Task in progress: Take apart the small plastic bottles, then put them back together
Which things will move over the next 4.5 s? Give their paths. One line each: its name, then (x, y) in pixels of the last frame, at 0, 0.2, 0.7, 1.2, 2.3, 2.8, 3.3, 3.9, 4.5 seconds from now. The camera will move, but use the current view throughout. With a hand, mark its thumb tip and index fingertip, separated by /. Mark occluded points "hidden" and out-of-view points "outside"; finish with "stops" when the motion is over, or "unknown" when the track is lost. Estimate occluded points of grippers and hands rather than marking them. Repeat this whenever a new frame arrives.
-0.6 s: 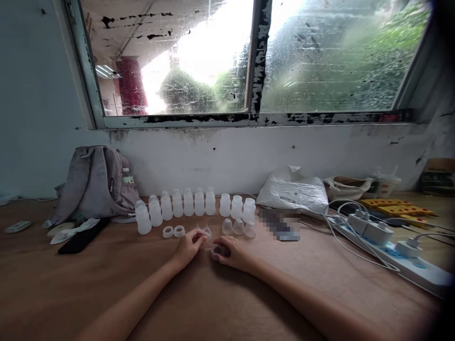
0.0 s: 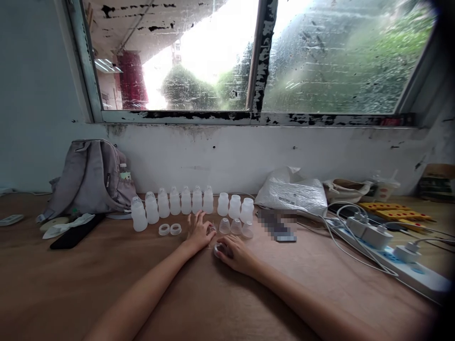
white plastic screw ring: (218, 249) (218, 249) (216, 247) (184, 216) (182, 228) stops
frosted plastic bottle body: (208, 203) (208, 203) (208, 203) (208, 203) (208, 203) (207, 205) (193, 242) (195, 257) (198, 259)
clear dome bottle cap: (208, 189) (208, 189) (208, 189) (208, 189) (208, 189) (211, 192) (216, 238) (215, 251) (219, 253)
white plastic screw ring: (208, 194) (208, 194) (208, 194) (208, 194) (208, 194) (209, 196) (210, 239) (210, 251) (214, 253)
left hand: (214, 232)/(212, 228) (214, 230)/(212, 224) (198, 247)/(207, 241) (172, 238)/(176, 228) (172, 238)/(174, 225) (172, 237)/(174, 222) (184, 257)/(183, 231) (190, 269)/(191, 250) (193, 272)/(193, 253)
right hand: (219, 253)/(217, 244) (219, 252)/(217, 244) (217, 251)/(221, 249) (186, 220)/(184, 219) (184, 218)/(186, 216) (207, 197)/(208, 190) (217, 234)/(218, 229) (216, 245)/(212, 243) (220, 245)/(217, 246)

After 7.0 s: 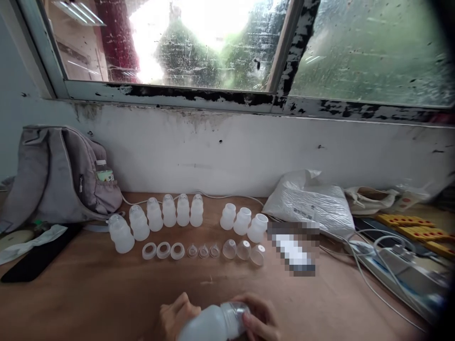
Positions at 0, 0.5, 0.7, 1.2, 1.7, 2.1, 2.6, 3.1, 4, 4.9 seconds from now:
frosted plastic bottle body: (204, 327) (164, 312) (186, 318) (188, 324) outside outside outside outside outside outside
clear dome bottle cap: (239, 318) (268, 289) (265, 276) (270, 282) (271, 286) stops
white plastic screw ring: (229, 320) (194, 288) (211, 290) (210, 293) (228, 323) (230, 334) (235, 328) (221, 302) (237, 336) (231, 324)
clear silicone nipple: (240, 316) (205, 283) (220, 286) (219, 286) (238, 320) (236, 313) (233, 304) (231, 295) (247, 333) (242, 321)
left hand: outside/(203, 319) (167, 320)/(165, 300) (189, 324)/(185, 301) (189, 331)/(185, 307) outside/(199, 331) outside outside (188, 320)/(195, 334) outside outside
right hand: (242, 311)/(230, 309) (268, 291)/(263, 276) (262, 278)/(263, 269) (270, 282)/(271, 266) (240, 339)/(228, 321) (236, 339)/(233, 339) (239, 327)/(236, 334) (253, 335)/(242, 306) (248, 340)/(236, 326) (248, 319)/(249, 326)

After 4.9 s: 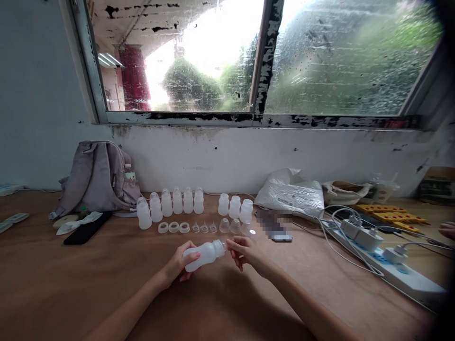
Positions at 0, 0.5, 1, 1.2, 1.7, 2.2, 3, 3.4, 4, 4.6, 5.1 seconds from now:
frosted plastic bottle body: (200, 256) (200, 257) (188, 231) (191, 235) (196, 238) (209, 204) (211, 204) stops
white plastic screw ring: (219, 248) (222, 246) (221, 251) (221, 252) (221, 252) (221, 252) (221, 252) (220, 249) (200, 262) (191, 247) (169, 240)
clear silicone nipple: (225, 246) (228, 243) (223, 247) (221, 249) (221, 249) (221, 249) (221, 249) (221, 245) (204, 261) (210, 247) (217, 238)
left hand: (200, 252)/(196, 256) (199, 250)/(196, 255) (186, 236)/(187, 230) (191, 240)/(190, 232) (197, 249)/(192, 239) (188, 240)/(184, 229) (189, 244)/(190, 239) (190, 247)/(193, 244) (205, 269)/(207, 253) (192, 252)/(192, 241) (172, 240)/(171, 232)
right hand: (227, 239)/(230, 249) (229, 240)/(231, 244) (225, 246)/(225, 246) (224, 246)/(223, 242) (207, 230)/(205, 225) (213, 198)/(213, 196) (216, 199)/(213, 194) (215, 245)/(219, 242) (208, 259)/(205, 261) (214, 251)/(211, 244) (223, 240)/(220, 234)

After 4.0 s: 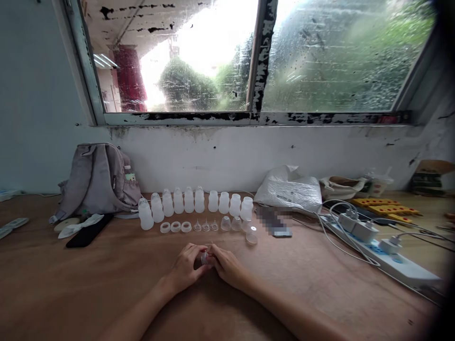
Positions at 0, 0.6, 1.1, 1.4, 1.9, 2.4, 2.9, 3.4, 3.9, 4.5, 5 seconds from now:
white plastic screw ring: (203, 260) (194, 245) (172, 239) (169, 239) (164, 238) stops
clear silicone nipple: (207, 258) (212, 244) (219, 235) stops
frosted plastic bottle body: (200, 203) (200, 203) (200, 203) (200, 203) (200, 203) (200, 203) (200, 203) (200, 222) (202, 236) (214, 252) (214, 257)
clear dome bottle cap: (199, 189) (199, 189) (199, 189) (199, 189) (199, 189) (199, 189) (198, 196) (196, 207) (204, 221) (228, 247) (231, 247)
white plastic screw ring: (199, 194) (199, 194) (199, 194) (199, 194) (199, 194) (199, 194) (198, 202) (197, 212) (204, 227) (223, 249) (226, 251)
left hand: (209, 266)/(210, 250) (195, 250)/(195, 239) (175, 239)/(173, 232) (170, 239)/(170, 233) (166, 240)/(163, 232) (169, 234)/(171, 228) (204, 191)/(204, 185) (200, 214)/(197, 204) (211, 243)/(203, 224) (211, 255)/(211, 247) (209, 266)/(212, 249)
right hand: (211, 256)/(208, 258) (217, 249)/(213, 242) (225, 238)/(222, 231) (224, 239)/(222, 232) (224, 241)/(217, 242) (223, 240)/(214, 238) (224, 241)/(216, 239) (224, 241)/(216, 238) (223, 238)/(218, 234) (223, 243)/(221, 241) (232, 233)/(235, 246)

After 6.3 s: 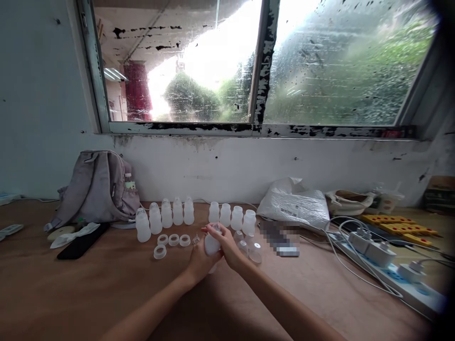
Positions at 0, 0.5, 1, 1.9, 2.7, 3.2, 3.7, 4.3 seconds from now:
frosted plastic bottle body: (211, 249) (209, 258) (207, 262) (212, 262) (207, 259) (192, 233) (199, 239) (201, 215)
white plastic screw ring: (213, 233) (212, 233) (215, 234) (220, 238) (219, 236) (215, 260) (214, 268) (214, 268)
clear silicone nipple: (215, 227) (214, 225) (218, 226) (222, 231) (222, 229) (216, 252) (215, 264) (215, 264)
left hand: (221, 250)/(217, 239) (215, 253)/(218, 251) (209, 252)/(223, 255) (222, 265)/(227, 256) (219, 260)/(223, 254) (197, 231)/(196, 224) (206, 243)/(205, 229) (200, 249)/(201, 243)
right hand: (210, 228)/(207, 228) (206, 227)/(207, 229) (219, 236)/(204, 231) (226, 220)/(228, 223) (222, 225)/(224, 226) (219, 251)/(219, 253) (206, 228)/(205, 225) (204, 206)/(203, 206)

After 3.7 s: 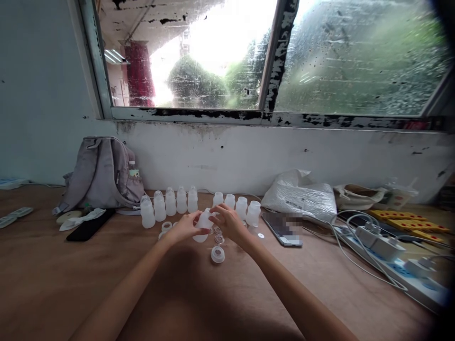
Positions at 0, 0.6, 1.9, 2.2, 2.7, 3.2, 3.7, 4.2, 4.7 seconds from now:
frosted plastic bottle body: (203, 226) (205, 204) stops
white plastic screw ring: (218, 255) (218, 255) (218, 255) (218, 255) (218, 255) (218, 255) (214, 252) (211, 261) (198, 255)
left hand: (210, 231)/(209, 218) (204, 236)/(205, 230) (195, 227)/(193, 223) (199, 232)/(198, 226) (197, 231)/(197, 228) (197, 226)/(199, 226) (219, 263)/(218, 250) (218, 273)/(215, 259) (199, 260)/(197, 251)
right hand: (211, 216)/(209, 214) (209, 195)/(207, 195) (205, 218)/(204, 217) (209, 219)/(209, 216) (209, 219)/(210, 216) (211, 226)/(210, 226) (215, 249)/(218, 246) (210, 262)/(215, 260) (216, 248)/(217, 243)

